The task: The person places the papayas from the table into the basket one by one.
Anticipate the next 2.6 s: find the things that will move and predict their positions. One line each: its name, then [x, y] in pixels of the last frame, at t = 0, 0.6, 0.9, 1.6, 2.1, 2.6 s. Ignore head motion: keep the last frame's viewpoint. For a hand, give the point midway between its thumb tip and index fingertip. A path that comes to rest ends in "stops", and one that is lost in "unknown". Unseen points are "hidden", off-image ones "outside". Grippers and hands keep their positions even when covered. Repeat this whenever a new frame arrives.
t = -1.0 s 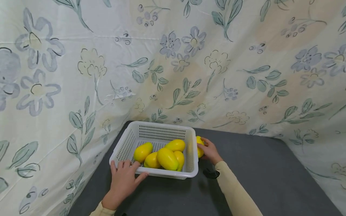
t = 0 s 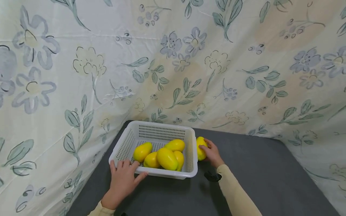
yellow papaya: [201, 148] [219, 147] [215, 136] [186, 139] [183, 142] [175, 144]
right hand: [203, 143] [223, 141] [219, 130] [187, 133] [188, 134] [192, 136]

